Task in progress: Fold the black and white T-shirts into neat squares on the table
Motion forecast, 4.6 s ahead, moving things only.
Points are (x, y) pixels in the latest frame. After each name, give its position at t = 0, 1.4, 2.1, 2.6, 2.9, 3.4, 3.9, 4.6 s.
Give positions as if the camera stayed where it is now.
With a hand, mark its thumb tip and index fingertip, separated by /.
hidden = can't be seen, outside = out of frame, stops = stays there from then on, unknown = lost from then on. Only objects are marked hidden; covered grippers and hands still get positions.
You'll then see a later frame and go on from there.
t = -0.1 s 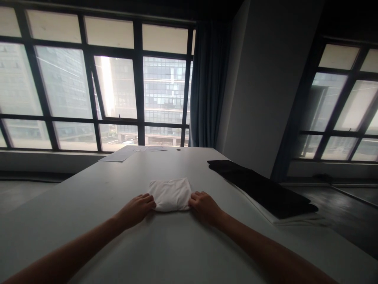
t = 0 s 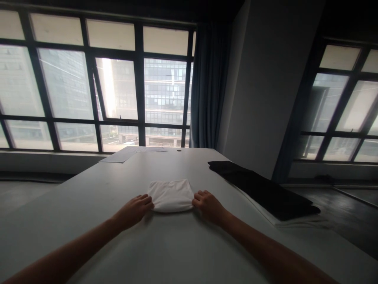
white T-shirt: (171, 196) (172, 198) (179, 191) (198, 174) (216, 156) (224, 161) (225, 167) (225, 167)
left hand: (150, 207)/(152, 210) (166, 188)/(160, 182) (178, 197)/(172, 189) (168, 189)/(167, 186) (168, 190)/(168, 186) (168, 190)/(168, 186) (168, 186)/(166, 179) (169, 196)/(164, 189)
right hand: (200, 204)/(195, 207) (175, 187)/(182, 181) (190, 191)/(194, 192) (205, 159)/(205, 156) (224, 145)/(227, 143) (212, 170)/(216, 166) (184, 190)/(189, 179) (182, 194)/(187, 187)

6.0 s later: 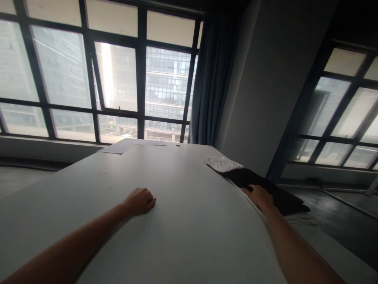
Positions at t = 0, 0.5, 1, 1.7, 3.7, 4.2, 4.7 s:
black T-shirt with pink mark: (272, 192) (228, 173) (179, 200) (173, 185) hidden hidden (93, 178)
off-white T-shirt: (292, 219) (292, 219) (292, 219) (292, 219) (269, 195) (258, 187) (220, 190)
left hand: (156, 197)/(149, 206) (162, 196)/(160, 195) (168, 188)/(167, 188) (132, 167)/(124, 175) unknown
right hand: (244, 184)/(248, 182) (237, 162)/(233, 168) (186, 197)/(185, 191) (211, 191)/(217, 199) (245, 187)/(246, 190) (250, 166)/(246, 168) (225, 162)/(220, 168)

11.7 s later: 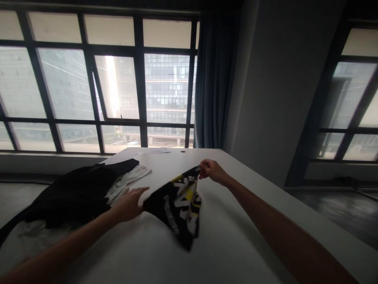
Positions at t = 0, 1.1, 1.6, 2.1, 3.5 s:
black T-shirt with yellow and white print: (180, 204) (49, 194) hidden hidden (180, 232)
left hand: (146, 203)/(147, 194) (51, 149)/(56, 153) unknown
right hand: (196, 164)/(199, 168) (157, 194)/(156, 183) (208, 213)/(205, 207) (208, 214)/(205, 209) (208, 195)/(205, 200)

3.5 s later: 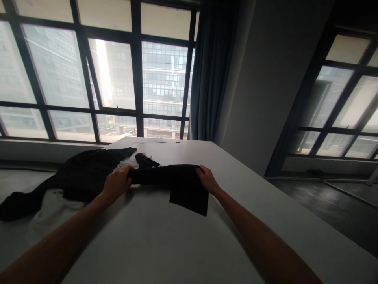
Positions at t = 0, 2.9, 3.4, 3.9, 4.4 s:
black T-shirt with yellow and white print: (174, 181) (178, 191) (175, 194) (170, 186) (176, 179)
left hand: (129, 177)/(133, 172) (151, 179)/(141, 177) (152, 170)/(146, 163) (149, 161)/(143, 157) (151, 171)/(150, 168)
right hand: (195, 168)/(193, 173) (210, 184)/(215, 176) (198, 170)/(201, 164) (192, 160)/(197, 157) (211, 170)/(211, 167)

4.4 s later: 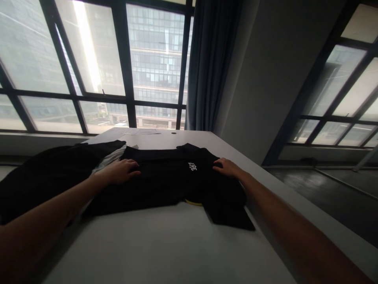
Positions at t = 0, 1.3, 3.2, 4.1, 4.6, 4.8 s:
black T-shirt with yellow and white print: (171, 180) (170, 182) (172, 190) (170, 200) (165, 199) (166, 197)
left hand: (140, 173)/(140, 168) (101, 208)/(104, 205) (92, 216)/(101, 192) (111, 205)/(110, 203) (106, 193)/(108, 193) (106, 196)/(111, 190)
right hand: (213, 168)/(213, 164) (244, 204)/(229, 192) (245, 198)/(239, 186) (216, 187)/(215, 182) (211, 165)/(211, 163) (208, 176)/(205, 167)

